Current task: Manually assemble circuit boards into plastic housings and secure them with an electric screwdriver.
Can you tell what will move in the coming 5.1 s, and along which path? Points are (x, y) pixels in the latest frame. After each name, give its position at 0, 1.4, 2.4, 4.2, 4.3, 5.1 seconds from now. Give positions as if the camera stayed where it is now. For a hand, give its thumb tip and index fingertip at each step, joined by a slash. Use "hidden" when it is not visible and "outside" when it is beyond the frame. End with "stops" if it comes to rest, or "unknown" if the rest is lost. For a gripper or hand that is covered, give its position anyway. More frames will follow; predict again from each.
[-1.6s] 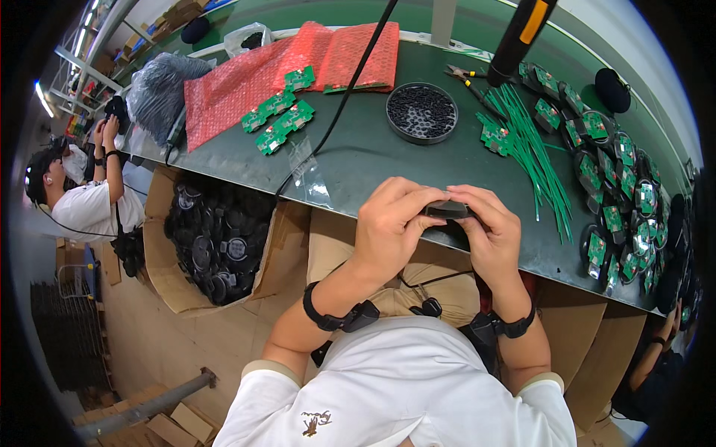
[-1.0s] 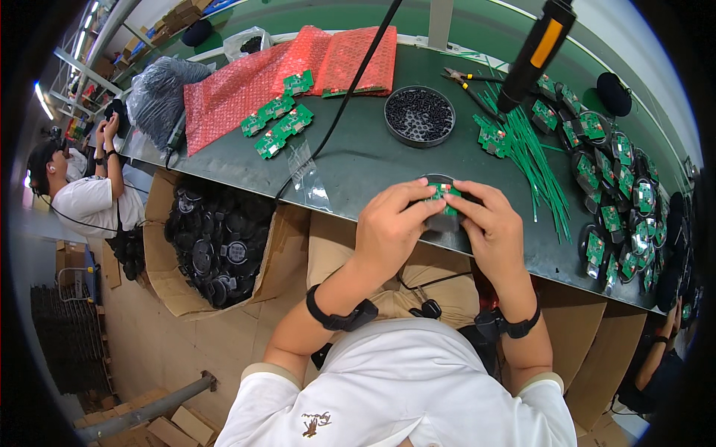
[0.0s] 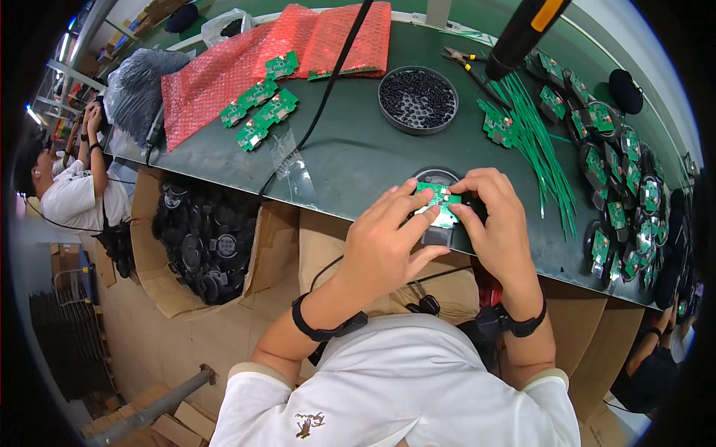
black and orange electric screwdriver: (527, 28) (527, 28) (527, 28) (541, 86) (540, 86) (529, 94)
green circuit board: (437, 205) (438, 205) (445, 195) stops
left hand: (441, 250)/(434, 210) (439, 254)/(434, 210) (410, 107)/(404, 102) (426, 184)/(434, 167) (427, 184)/(434, 167) (449, 236)/(440, 190)
right hand: (455, 206)/(458, 187) (459, 196)/(467, 189) (532, 151)/(541, 142) (486, 79)/(482, 48) (486, 79)/(483, 49) (466, 94)/(468, 64)

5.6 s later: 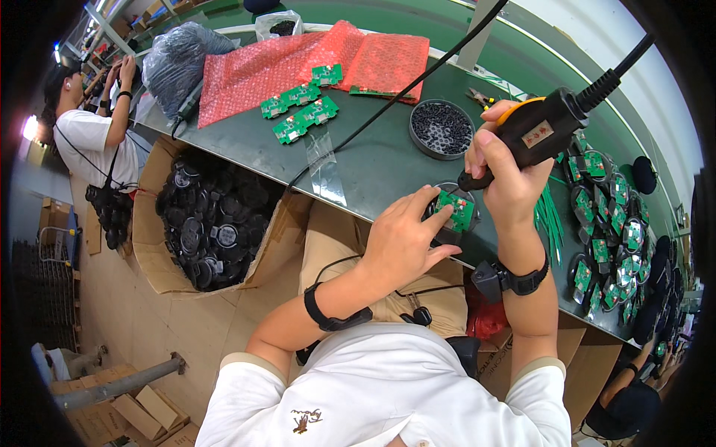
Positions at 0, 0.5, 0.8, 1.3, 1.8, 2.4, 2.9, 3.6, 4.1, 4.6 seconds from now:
black and orange electric screwdriver: (527, 134) (534, 136) (528, 139) (530, 123) (549, 75) stops
round black plastic housing: (452, 212) (452, 211) (452, 211) (452, 214) (466, 231) (469, 238) (622, 259) hidden hidden hidden
green circuit board: (453, 210) (455, 211) (454, 210) (454, 211) (468, 226) (471, 228) hidden hidden hidden hidden
left hand: (453, 251)/(450, 209) (453, 253)/(449, 210) (452, 254)/(449, 210) (449, 250)/(447, 207) (464, 260)/(458, 220) (462, 248)/(461, 222) (432, 196)/(437, 186) (451, 199)/(446, 195) (200, 175)/(201, 173) (203, 238)/(187, 230)
right hand: (479, 131)/(485, 111) (478, 141)/(484, 122) (473, 143)/(481, 126) (499, 124)/(501, 89) (481, 251)/(491, 223) (475, 246)/(484, 228) (618, 278)/(621, 281) (636, 287)/(639, 287) (511, 232)/(508, 227) (479, 228)/(483, 225)

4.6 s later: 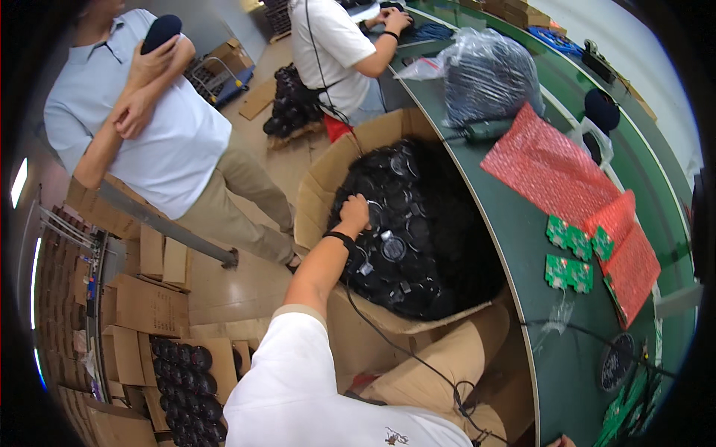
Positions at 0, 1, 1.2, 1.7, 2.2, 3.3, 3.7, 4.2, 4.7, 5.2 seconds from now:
round black plastic housing: hidden (483, 176) (517, 190) (553, 407) (561, 401) (562, 425) (561, 422) (554, 420) (557, 432) (560, 435)
round black plastic housing: hidden (494, 161) (528, 179) (524, 208) stops
green circuit board: (602, 242) (602, 242) (602, 242) (602, 242) (602, 242) (581, 385) (582, 429) (557, 422) (567, 423) hidden
left hand: (365, 221)/(358, 201) (480, 162)/(482, 161) (516, 177)/(511, 172) (559, 398)/(573, 378) (550, 272)/(550, 239) (582, 378)/(588, 366) (532, 438)/(554, 423) (525, 426)/(550, 417) (544, 426)/(566, 415) (554, 433)/(570, 426)
right hand: (562, 436)/(565, 435) (556, 435)/(561, 431) (553, 434)/(558, 431) (542, 431)/(568, 421) (549, 419)/(566, 414) (545, 438)/(569, 428) (580, 432)/(595, 421) (555, 428)/(570, 421) (555, 439)/(574, 431) (553, 439)/(569, 432)

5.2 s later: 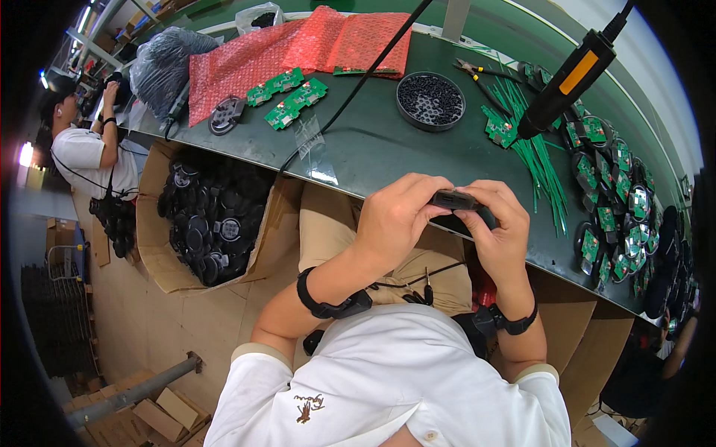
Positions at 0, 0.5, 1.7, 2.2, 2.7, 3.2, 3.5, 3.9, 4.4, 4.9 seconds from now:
left hand: (443, 206)/(446, 184) (444, 206)/(445, 189) (446, 215)/(451, 190) (437, 241)/(441, 213) (441, 245)/(442, 205) (442, 248)/(441, 206) (442, 249)/(441, 206) (440, 249)/(442, 207) (438, 247)/(441, 200) (445, 234)/(445, 189)
right hand: (458, 210)/(462, 189) (459, 213)/(459, 192) (458, 209)/(459, 190) (460, 236)/(460, 205) (455, 199)/(461, 190) (454, 206)/(461, 193) (455, 208)/(461, 193) (454, 207)/(460, 191) (459, 206)/(463, 189) (468, 197)/(472, 184)

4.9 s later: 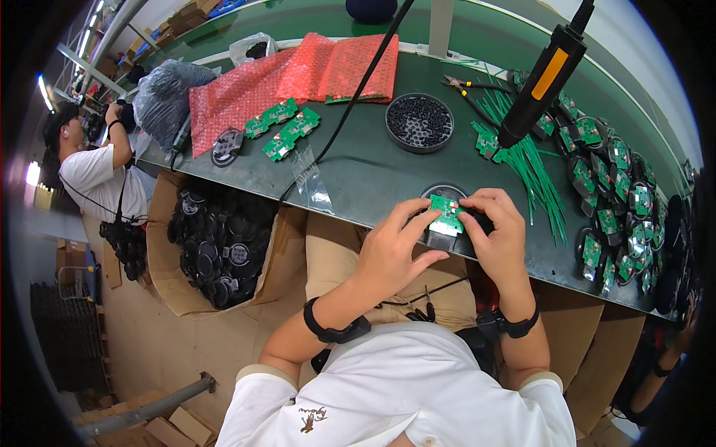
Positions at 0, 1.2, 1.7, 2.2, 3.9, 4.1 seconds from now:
black and orange electric screwdriver: (543, 87) (527, 96) (520, 103) (521, 113) (512, 127) (511, 127)
left hand: (441, 254)/(437, 210) (421, 107)/(418, 104) (425, 182)/(427, 174) (435, 202)/(441, 189) (449, 254)/(441, 211) (449, 254)/(441, 211)
right hand: (463, 215)/(465, 202) (517, 97)/(485, 76) (553, 91)/(473, 69) (592, 112)/(462, 78) (563, 146)/(451, 111) (561, 146)/(449, 111)

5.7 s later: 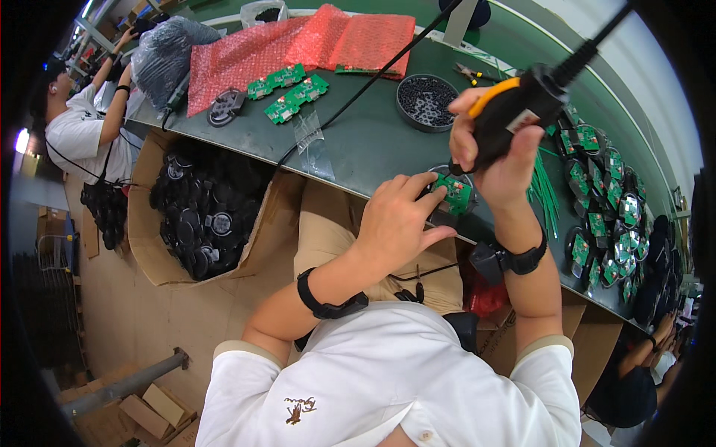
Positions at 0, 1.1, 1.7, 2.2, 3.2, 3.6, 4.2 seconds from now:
black and orange electric screwdriver: (512, 117) (525, 71) stops
round black plastic housing: (451, 194) (490, 231) (524, 227) hidden hidden hidden hidden
green circuit board: (452, 193) (497, 225) hidden hidden hidden hidden hidden
left hand: (446, 234)/(442, 191) (467, 244)/(488, 218) (451, 245)/(459, 224) (371, 249)/(394, 241) outside (257, 443)/(273, 439) outside
right hand: (551, 132)/(455, 98) (504, 239)/(518, 227) (536, 249)/(551, 249) (631, 293)/(632, 297) (519, 226)/(522, 212) (513, 254)/(508, 256) (502, 288)/(493, 292)

